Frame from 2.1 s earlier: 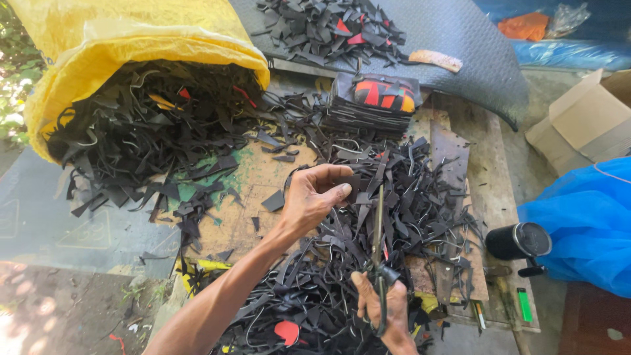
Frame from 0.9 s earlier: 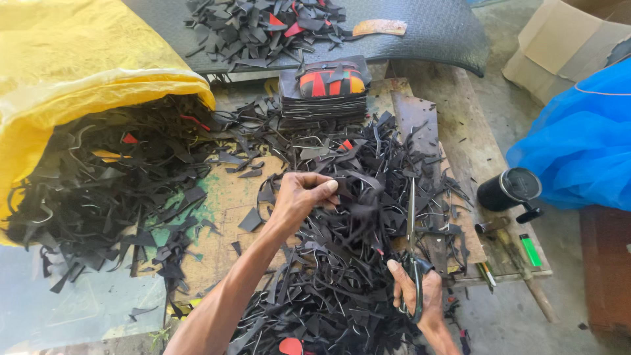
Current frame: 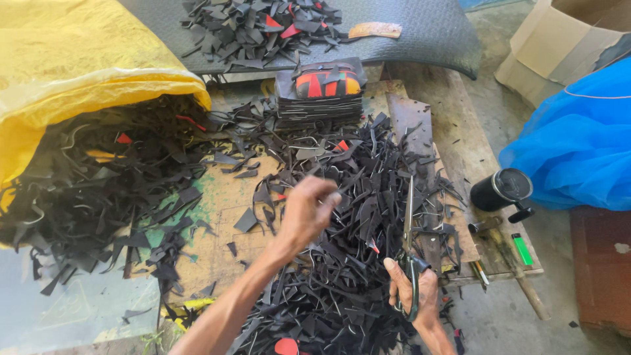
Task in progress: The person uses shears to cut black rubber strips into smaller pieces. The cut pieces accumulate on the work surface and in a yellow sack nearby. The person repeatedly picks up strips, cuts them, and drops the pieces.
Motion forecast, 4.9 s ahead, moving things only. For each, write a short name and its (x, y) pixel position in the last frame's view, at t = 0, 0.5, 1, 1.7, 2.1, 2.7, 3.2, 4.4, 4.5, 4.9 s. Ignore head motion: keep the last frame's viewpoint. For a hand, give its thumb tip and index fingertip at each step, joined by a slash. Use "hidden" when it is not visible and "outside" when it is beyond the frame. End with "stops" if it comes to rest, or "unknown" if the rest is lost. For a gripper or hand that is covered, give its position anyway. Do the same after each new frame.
large black-handled shears: (408, 251) (409, 251) (402, 243) (412, 191) (430, 217) (402, 225) (392, 227) (401, 241) (399, 237) (384, 240)
black rubber strip: hidden (360, 204) (353, 177) (373, 189) (352, 178) (350, 170) (363, 164) (371, 171) (370, 168) (359, 171)
left hand: (337, 198)/(333, 184) (362, 215)/(358, 201) (350, 188)/(346, 168) (362, 202)/(364, 190) (348, 182)/(346, 163) (340, 169)/(334, 162) (358, 167)/(350, 165) (376, 187)/(370, 168) (369, 186)/(369, 167) (354, 179)/(347, 154)
right hand: (388, 259)/(392, 278) (390, 260)/(394, 283) (384, 256)/(384, 269) (384, 210)/(384, 229) (398, 233)/(399, 251) (384, 235)/(381, 246) (369, 246)/(369, 245) (382, 249)/(383, 272) (380, 249)/(385, 270) (365, 258)/(367, 264)

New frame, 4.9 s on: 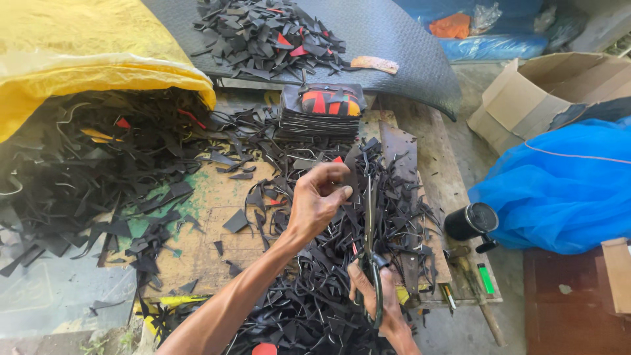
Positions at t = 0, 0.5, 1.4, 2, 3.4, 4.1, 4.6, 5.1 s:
large black-handled shears: (370, 251) (372, 245) (369, 249) (377, 244) (358, 247) stops
black rubber strip: (356, 183) (361, 190) (358, 193) (345, 194) (334, 175) (338, 181) (339, 182) (341, 186)
left hand: (351, 190)/(347, 167) (359, 212)/(360, 181) (354, 198)/(351, 192) (337, 204)/(341, 180) (333, 186)/(331, 159) (339, 192)/(335, 161) (340, 195)/(337, 165) (340, 197)/(337, 168)
right hand: (351, 266)/(352, 273) (353, 261)/(352, 266) (354, 264)/(355, 269) (362, 256)/(360, 270) (338, 270)/(340, 266) (332, 267)/(340, 258) (337, 262)/(339, 265) (345, 262)/(344, 274)

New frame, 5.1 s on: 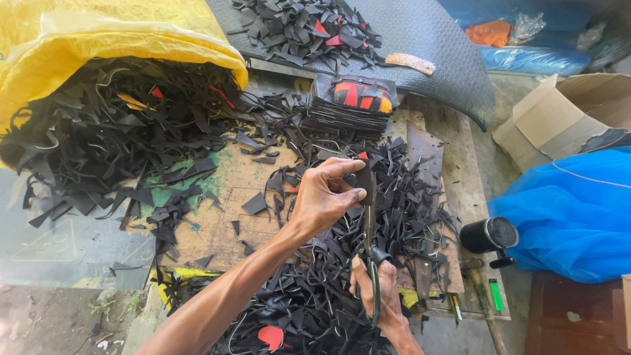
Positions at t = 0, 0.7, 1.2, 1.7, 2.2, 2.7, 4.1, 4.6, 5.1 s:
large black-handled shears: (370, 247) (367, 248) (372, 244) (373, 249) (372, 251) (379, 246) (367, 248) (434, 247) (404, 210)
black rubber strip: (365, 183) (363, 185) (371, 200) (371, 204) (370, 206) (359, 192) hidden hidden hidden
bunch of black rubber offcuts: (375, 213) (375, 213) (375, 213) (375, 213) (375, 213) (375, 213) (375, 213) (358, 196) (368, 184)
left hand: (363, 194)/(363, 164) (361, 194)/(362, 169) (368, 213)/(371, 187) (368, 216)/(373, 191) (368, 217)/(371, 195) (358, 206)/(353, 172) (316, 138)/(311, 119) (331, 171)/(297, 152) (364, 209)/(356, 188)
right hand: (356, 259)/(353, 271) (352, 265)/(353, 283) (354, 259)/(355, 264) (358, 261)/(357, 276) (356, 262)/(358, 283) (354, 259)/(356, 270) (354, 267)/(361, 283) (414, 254)/(418, 270) (385, 219)/(391, 238)

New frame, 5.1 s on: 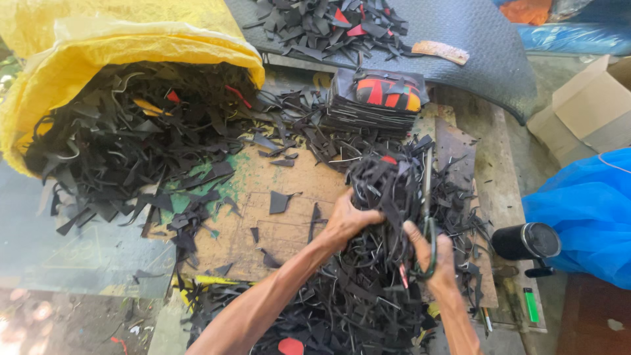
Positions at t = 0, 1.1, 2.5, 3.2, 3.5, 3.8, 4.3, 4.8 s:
large black-handled shears: (428, 215) (434, 246) (380, 254) stops
wide black rubber piece: hidden (310, 185) (349, 161) (363, 191) (364, 191) (362, 190) (363, 192) (369, 192)
bunch of black rubber offcuts: (388, 192) (383, 211) stops
left hand: (383, 215)/(375, 190) (298, 198)/(300, 203) (344, 164)/(339, 160) (359, 193)/(351, 191) (355, 188)/(356, 186) (354, 184)/(356, 186) (358, 190)/(353, 189) (362, 194)/(355, 192)
right hand: (407, 225)/(412, 244) (414, 254)/(418, 274) (359, 284)/(360, 273) (353, 281)/(360, 267) (354, 280)/(360, 268) (355, 280)/(361, 268) (353, 280)/(360, 269) (357, 272)/(360, 268)

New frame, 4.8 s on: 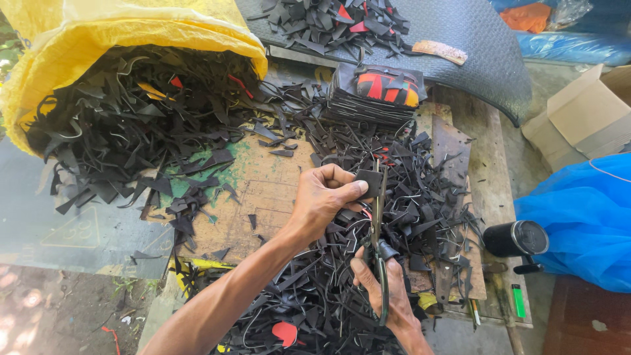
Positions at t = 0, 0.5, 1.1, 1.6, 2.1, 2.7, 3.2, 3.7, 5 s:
wide black rubber piece: (369, 183) (375, 195) (353, 165) (347, 171) (349, 176) (355, 189) (359, 194) (361, 193) (369, 210)
left hand: (362, 184)/(355, 183) (369, 197)/(363, 196) (349, 176)/(348, 157) (344, 179)/(347, 157) (344, 181)/(348, 162) (353, 200)/(358, 178) (355, 203)/(360, 180) (358, 203)/(363, 181) (368, 220)/(372, 198)
right hand: (355, 261)/(357, 259) (364, 261)/(362, 275) (364, 258)/(363, 271) (350, 271)/(351, 261) (349, 270)/(351, 261) (344, 276)/(352, 265) (349, 269)/(352, 272) (357, 265)/(354, 269) (360, 261)/(363, 279)

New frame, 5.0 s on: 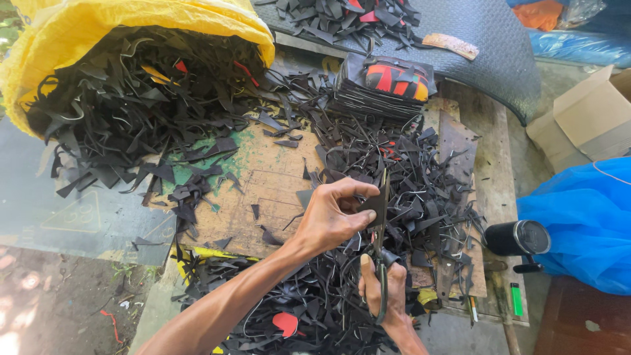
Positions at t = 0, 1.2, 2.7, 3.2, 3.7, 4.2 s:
large black-handled shears: (380, 245) (372, 248) (375, 245) (406, 254) (462, 279) (426, 275)
wide black rubber piece: (374, 205) (339, 173) hidden hidden hidden hidden
left hand: (372, 215)/(376, 194) (340, 178)/(342, 145) (372, 197)/(369, 180) (355, 239)/(358, 229) (322, 184)/(301, 153) (381, 236)/(347, 193)
right hand: (362, 256)/(363, 274) (354, 263)/(356, 273) (353, 263)/(356, 269) (386, 267)/(386, 286) (445, 283)/(452, 307) (422, 272)/(432, 289)

